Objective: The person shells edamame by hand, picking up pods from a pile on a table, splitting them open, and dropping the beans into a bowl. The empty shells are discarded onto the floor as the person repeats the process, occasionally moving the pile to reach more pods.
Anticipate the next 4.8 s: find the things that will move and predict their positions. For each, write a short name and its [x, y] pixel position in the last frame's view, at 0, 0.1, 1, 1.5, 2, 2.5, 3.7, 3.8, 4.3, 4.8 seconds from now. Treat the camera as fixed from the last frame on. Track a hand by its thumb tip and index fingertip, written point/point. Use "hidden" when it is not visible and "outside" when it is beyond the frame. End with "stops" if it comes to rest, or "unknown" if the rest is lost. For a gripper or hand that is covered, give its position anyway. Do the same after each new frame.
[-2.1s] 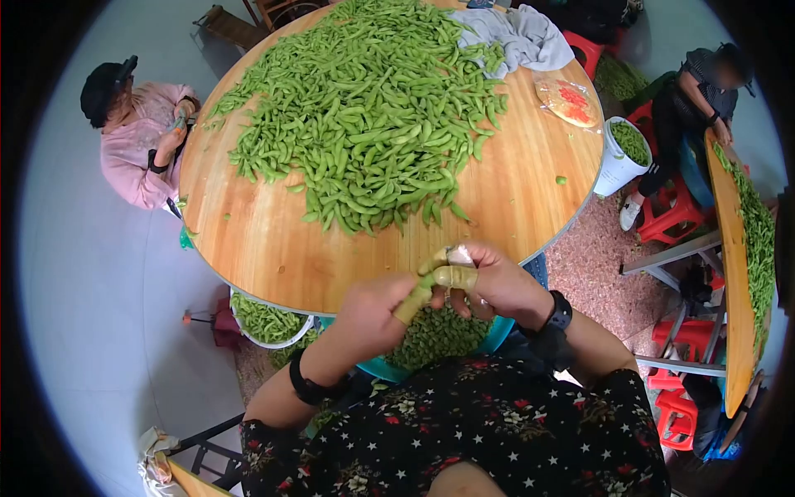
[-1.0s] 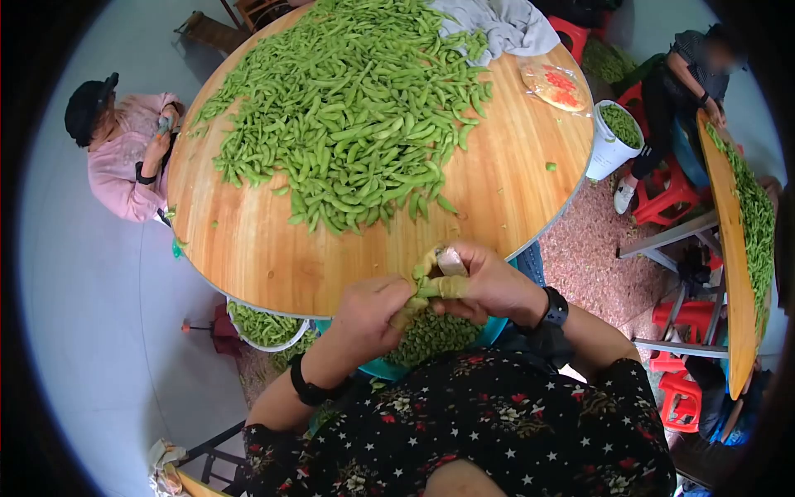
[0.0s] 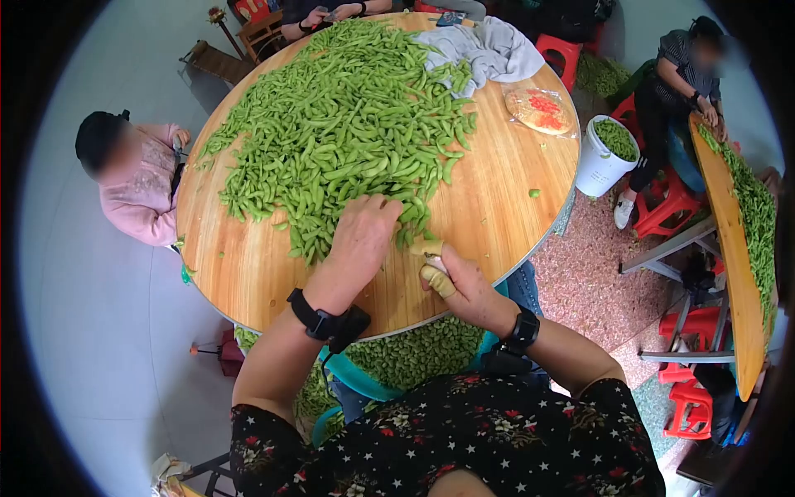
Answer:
green edamame pod: hidden hidden [393, 239] [392, 269] [390, 296] [396, 298] [398, 322] [402, 321] [391, 329] hidden
small metal blade: [436, 263] [440, 259] [414, 254] [412, 280] [405, 301] [407, 301] [414, 322] [417, 321] [413, 309] [328, 301]
left hand: [379, 225]/[394, 210] [376, 235]/[390, 221] [385, 264]/[388, 233] [381, 297]/[386, 256] [387, 321]/[386, 285] [391, 320]/[383, 317] [397, 321]/[399, 317] [402, 323]/[401, 320] [400, 337]/[388, 338] [267, 376]/[257, 367]
right hand: [427, 270]/[418, 254] [432, 267]/[424, 252] [411, 266]/[397, 252] [410, 291]/[397, 284] [410, 301]/[392, 301] [405, 310]/[405, 316] [405, 325]/[412, 322] [410, 325]/[414, 319] [396, 330]/[395, 319] [337, 303]/[331, 299]

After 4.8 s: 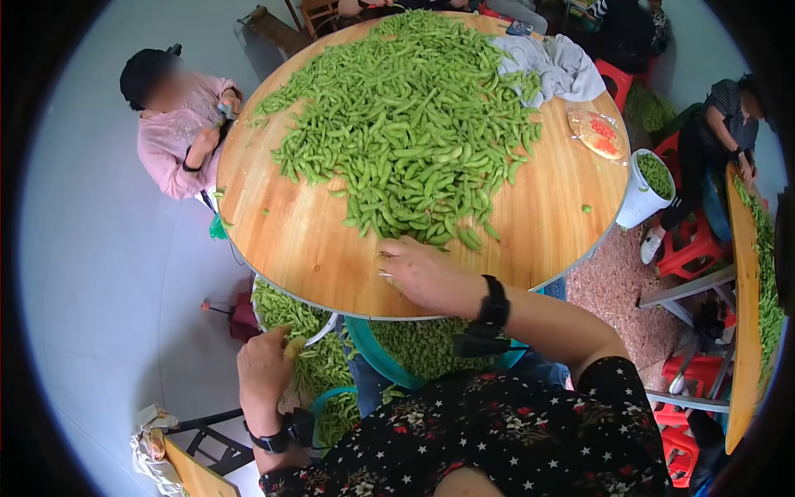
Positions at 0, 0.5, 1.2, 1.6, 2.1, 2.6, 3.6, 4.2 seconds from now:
green edamame pod: hidden hidden hidden hidden [444, 236] [448, 275] [450, 294] hidden
small metal blade: [385, 273] [383, 256] [371, 256] [407, 252] [462, 245] [465, 275] [458, 280] [452, 315]
left hand: [299, 341]/[289, 330] [373, 181]/[367, 171] [382, 170]/[380, 161] [390, 187]/[388, 179] [434, 245]/[442, 236] [435, 281]/[450, 258] [443, 304]/[449, 295] [358, 181]/[353, 180]
right hand: [395, 276]/[389, 272] [391, 258]/[390, 250] [379, 257]/[377, 255] [427, 344]/[424, 336] [457, 255]/[446, 244] [463, 281]/[449, 279] [453, 297]/[460, 282] [452, 325]/[454, 326]

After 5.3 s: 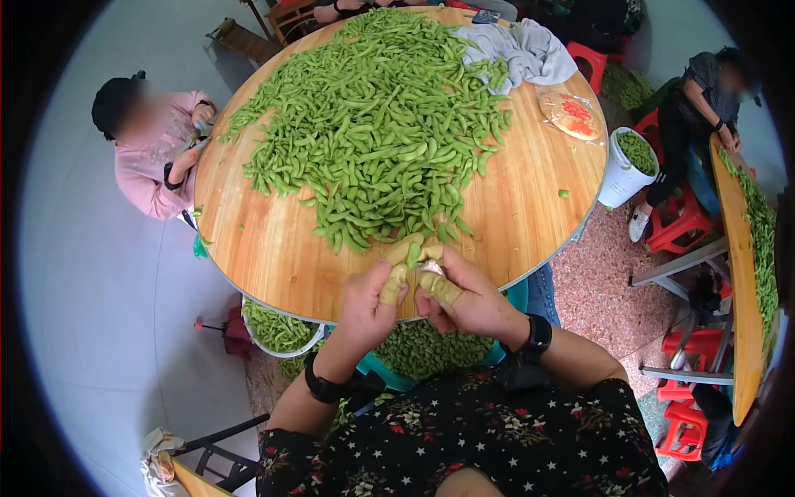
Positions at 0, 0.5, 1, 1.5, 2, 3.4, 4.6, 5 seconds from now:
green edamame pod: [414, 256] [418, 285] [419, 272] [427, 293] [422, 292] hidden hidden hidden
green edamame pod: hidden hidden hidden hidden hidden [415, 245] [420, 280] [422, 288]
small metal blade: [431, 267] [434, 283] [434, 279] [446, 286] [454, 277] [434, 265] [436, 282] [444, 288]
left hand: [401, 273]/[409, 244] [403, 286]/[426, 264] [412, 291]/[416, 272] [414, 308]/[419, 292] [413, 315]/[405, 316] [404, 253]/[408, 235] [414, 294]/[416, 280] [410, 297]/[409, 298]
right hand: [424, 278]/[412, 265] [433, 285]/[415, 288] [430, 285]/[423, 289] [430, 303]/[433, 282] [448, 286]/[446, 274] [429, 275]/[413, 266] [432, 284]/[420, 286] [429, 299]/[439, 284]

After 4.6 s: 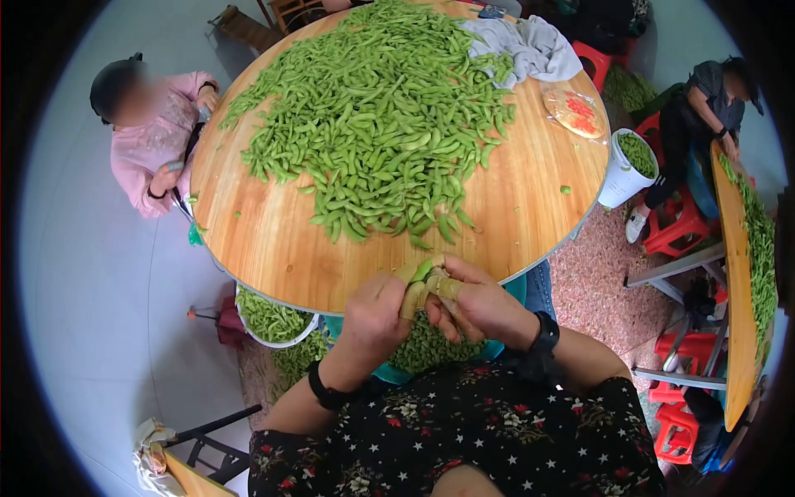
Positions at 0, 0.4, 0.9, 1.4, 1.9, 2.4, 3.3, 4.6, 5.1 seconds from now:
green edamame pod: [421, 271] [422, 279] [428, 297] [425, 290] [418, 288] [412, 328] hidden hidden hidden
small metal blade: [437, 273] [446, 280] [442, 276] [458, 283] [454, 283] [439, 310] hidden [442, 277] [442, 281]
left hand: [414, 285]/[417, 270] [410, 288]/[408, 289] [417, 309]/[420, 305] [412, 298]/[413, 291] [408, 299]/[412, 292] [399, 324]/[405, 311] [383, 198]/[383, 180] [418, 297]/[424, 264] [418, 293]/[421, 274]
right hand: [433, 275]/[420, 276] [430, 290]/[440, 275] [433, 296]/[433, 299] [433, 301]/[443, 289] [427, 300]/[437, 292] [420, 333]/[421, 332] [433, 319]/[437, 320] [441, 285]/[425, 283] [436, 285]/[429, 290]

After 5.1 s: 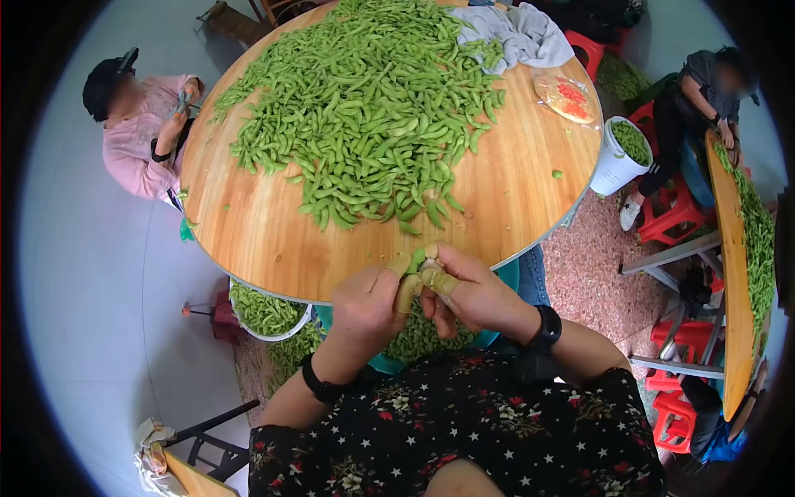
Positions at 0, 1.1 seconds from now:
green edamame pod: [416, 261] [418, 281]
small metal blade: [431, 266] [453, 269]
left hand: [406, 278]/[409, 260] [417, 286]/[422, 272]
right hand: [424, 270]/[418, 276] [432, 285]/[434, 270]

